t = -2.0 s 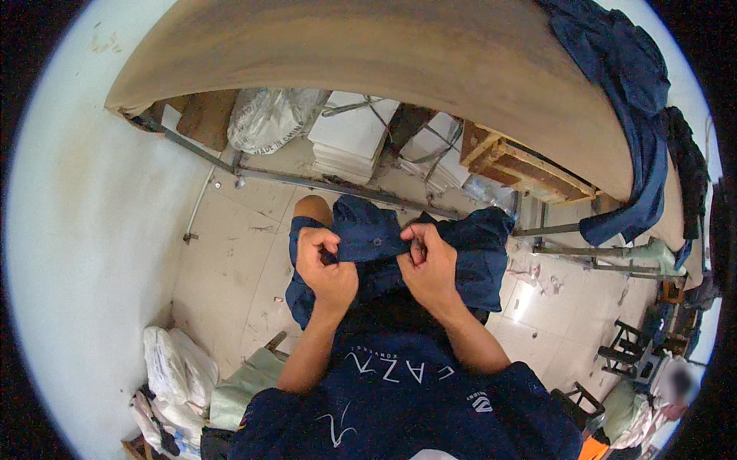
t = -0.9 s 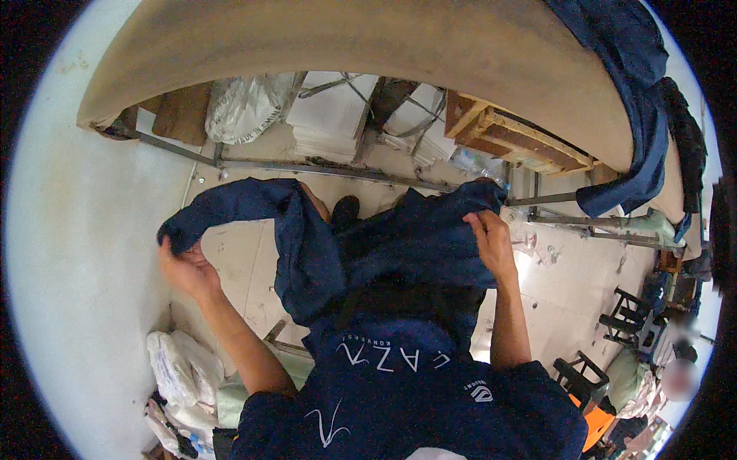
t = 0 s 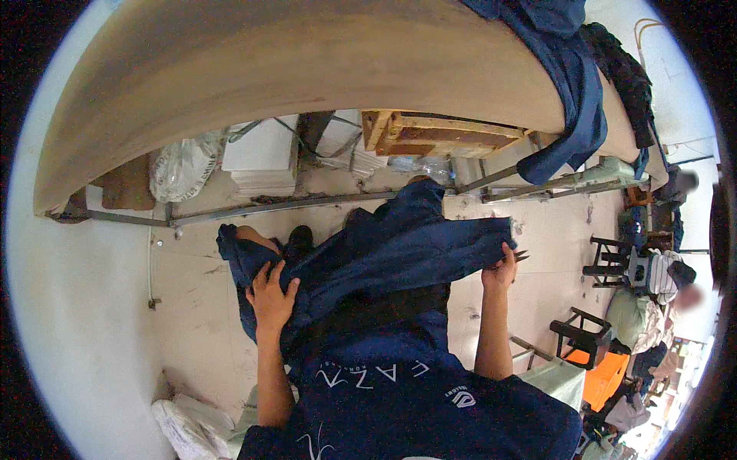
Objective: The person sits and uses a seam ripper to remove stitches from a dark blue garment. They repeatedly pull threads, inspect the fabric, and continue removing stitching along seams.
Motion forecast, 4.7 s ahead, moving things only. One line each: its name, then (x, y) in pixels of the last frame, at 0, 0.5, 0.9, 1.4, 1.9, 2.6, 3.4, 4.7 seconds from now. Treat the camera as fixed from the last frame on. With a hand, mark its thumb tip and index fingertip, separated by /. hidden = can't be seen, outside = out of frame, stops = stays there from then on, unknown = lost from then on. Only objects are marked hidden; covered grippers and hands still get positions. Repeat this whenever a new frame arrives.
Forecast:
dark blue button-up shirt: (368, 255) (295, 272) (275, 260) (275, 261) (268, 272) (268, 273) (270, 273) (284, 292)
small red-handled thread snips: (514, 258) (400, 320) (379, 251) (374, 245) (339, 280) (341, 269) (332, 277) (376, 289)
left hand: (296, 281)/(279, 262) (284, 254)/(282, 214) (290, 258)/(266, 235) (286, 271)/(253, 247) (305, 302)/(242, 250) (290, 291)/(288, 292) (290, 293)/(285, 296) (270, 283)/(249, 257)
right hand: (497, 244)/(498, 238) (395, 328)/(384, 319) (351, 279)/(353, 232) (317, 252)/(330, 228) (315, 278)/(306, 268) (325, 286)/(318, 251) (319, 289)/(315, 269) (345, 278)/(324, 284)

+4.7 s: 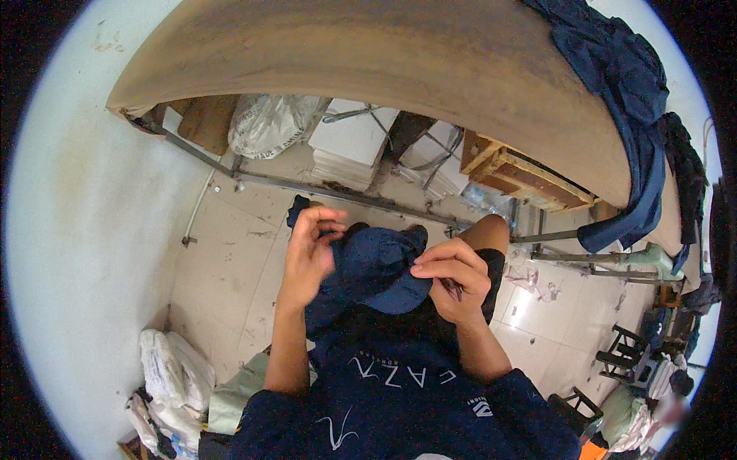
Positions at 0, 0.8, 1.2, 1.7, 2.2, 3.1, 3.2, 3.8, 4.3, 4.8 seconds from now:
dark blue button-up shirt: (368, 264) (386, 276) (382, 281) (394, 266) (387, 266) (386, 259) (391, 266) (383, 262) (381, 261) (394, 262)
small red-handled thread snips: (454, 289) (429, 266) (422, 259) (441, 265) (440, 272) (432, 274) (447, 262) (447, 245) (447, 251) (463, 254)
left hand: (356, 252)/(343, 222) (383, 254)/(382, 235) (385, 259)/(384, 241) (395, 263)/(393, 253) (383, 266)/(382, 266) (388, 272)/(388, 270) (383, 265)/(380, 264) (349, 231)/(346, 224) (338, 228)/(344, 221) (378, 256)/(382, 244)
right hand: (426, 272)/(414, 268) (417, 269)/(422, 246) (412, 263)/(417, 245) (410, 257)/(419, 245) (423, 280)/(428, 255) (415, 275)/(422, 259) (421, 267)/(432, 246) (431, 254)/(424, 245) (419, 267)/(428, 235) (434, 252)/(445, 244)

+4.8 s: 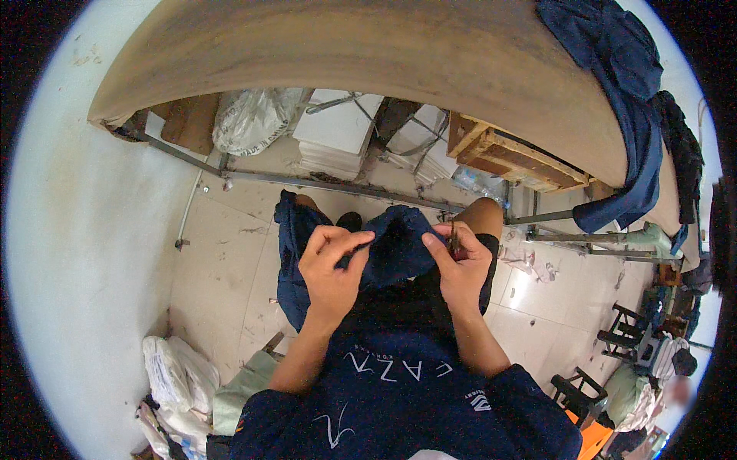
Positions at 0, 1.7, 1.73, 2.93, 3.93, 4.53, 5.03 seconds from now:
dark blue button-up shirt: (382, 253) (370, 247) (370, 247) (380, 246) (386, 253) (371, 255) (374, 237)
small red-handled thread snips: (454, 242) (422, 269) (422, 269) (423, 286) (422, 293) (443, 252) (440, 222)
left hand: (365, 248)/(368, 235) (382, 272)/(381, 267) (381, 271)/(381, 267) (385, 274)/(394, 253) (365, 253)/(364, 244) (355, 240)/(350, 235) (344, 239)/(351, 190)
right hand: (424, 240)/(435, 232) (399, 271)/(405, 255) (399, 272)/(404, 255) (399, 269)/(403, 262) (410, 271)/(408, 272) (401, 291)/(410, 235) (409, 231)/(411, 225)

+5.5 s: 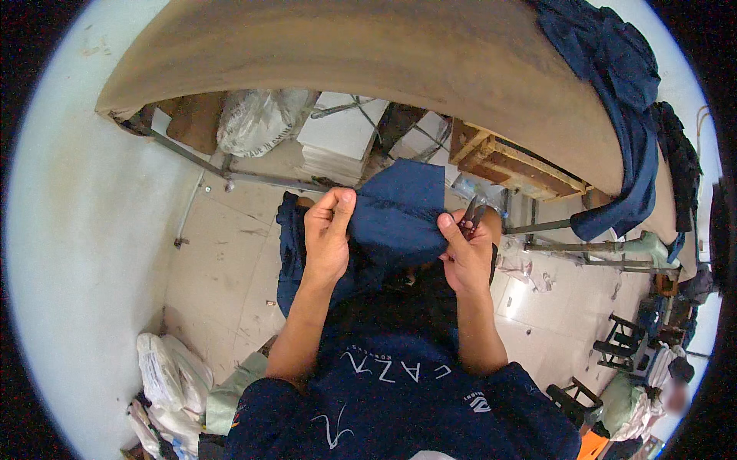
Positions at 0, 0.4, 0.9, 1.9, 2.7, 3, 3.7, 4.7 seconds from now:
dark blue button-up shirt: (386, 230) (384, 233) (380, 251) (406, 253) (377, 264) (361, 264) (381, 261) (376, 251)
small red-handled thread snips: (471, 219) (456, 244) (448, 260) hidden (451, 242) (459, 246) (493, 263) (447, 255)
left hand: (347, 191)/(359, 201) (386, 241)/(367, 202) (377, 254)/(365, 232) (328, 268)/(324, 250) (307, 248)/(296, 236) (348, 233)/(339, 226) (358, 257)/(367, 258) (378, 269)/(374, 244)
right hand: (442, 217)/(447, 225) (421, 251)/(436, 242) (411, 259)/(419, 244) (666, 309)/(662, 309) (434, 243)/(441, 232) (380, 268)/(382, 244) (459, 268)/(463, 255) (409, 253)/(416, 244)

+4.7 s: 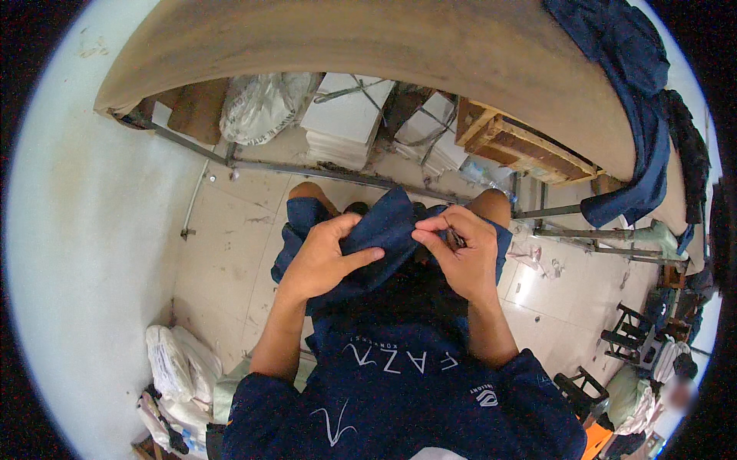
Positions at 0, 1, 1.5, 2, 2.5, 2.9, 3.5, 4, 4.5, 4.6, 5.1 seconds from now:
dark blue button-up shirt: (380, 236) (373, 252) (374, 230) (376, 232) (374, 233) (395, 262) (371, 237) (380, 246) (379, 244) (379, 245) (363, 244)
small red-handled thread snips: (454, 239) (416, 259) (448, 251) (440, 247) (448, 243) (434, 223) (451, 266) (444, 287) (465, 275) (462, 275) (451, 267)
left hand: (382, 254)/(379, 229) (374, 223)/(377, 215) (349, 221)/(367, 199) (350, 227)/(368, 201) (345, 225)/(365, 202) (387, 313)/(391, 279) (362, 287)/(350, 291) (343, 236)/(363, 218) (342, 250)/(338, 220) (338, 248)/(331, 219) (368, 253)/(362, 242)
right hand: (414, 237)/(421, 228) (405, 263)/(410, 244) (433, 258)/(441, 233) (422, 254)/(431, 231) (423, 255)/(442, 220) (418, 271)/(392, 209) (435, 250)/(443, 252) (440, 275)/(444, 272) (461, 271)/(464, 265) (460, 270)/(463, 265) (415, 278)/(417, 249)

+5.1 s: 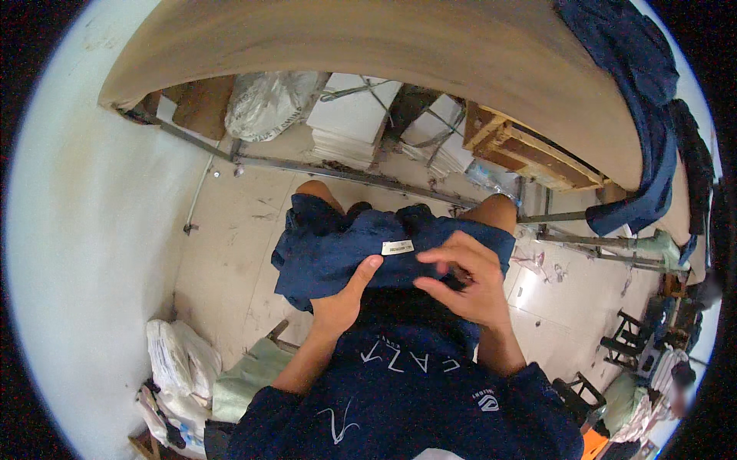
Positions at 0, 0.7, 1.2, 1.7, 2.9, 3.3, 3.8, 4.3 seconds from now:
dark blue button-up shirt: (368, 247) (363, 247) (373, 249) (368, 250) (386, 241) (379, 237) (378, 239) (401, 236)
small red-handled thread snips: (456, 274) (501, 194) (502, 213) (470, 229) (474, 241) (456, 253) (472, 253) (526, 235)
left hand: (374, 256)/(368, 246) (382, 269)/(374, 257) (388, 275)/(378, 262) (387, 276)/(376, 259) (291, 235)/(311, 208) (329, 239)/(330, 212) (330, 230)/(303, 199) (365, 214)/(381, 198)
right hand: (420, 283)/(423, 254) (474, 199)/(468, 200) (487, 209)/(492, 193) (435, 231)/(441, 215) (449, 258)/(460, 239) (411, 271)/(432, 219) (442, 250)/(442, 236) (491, 236)/(512, 194)

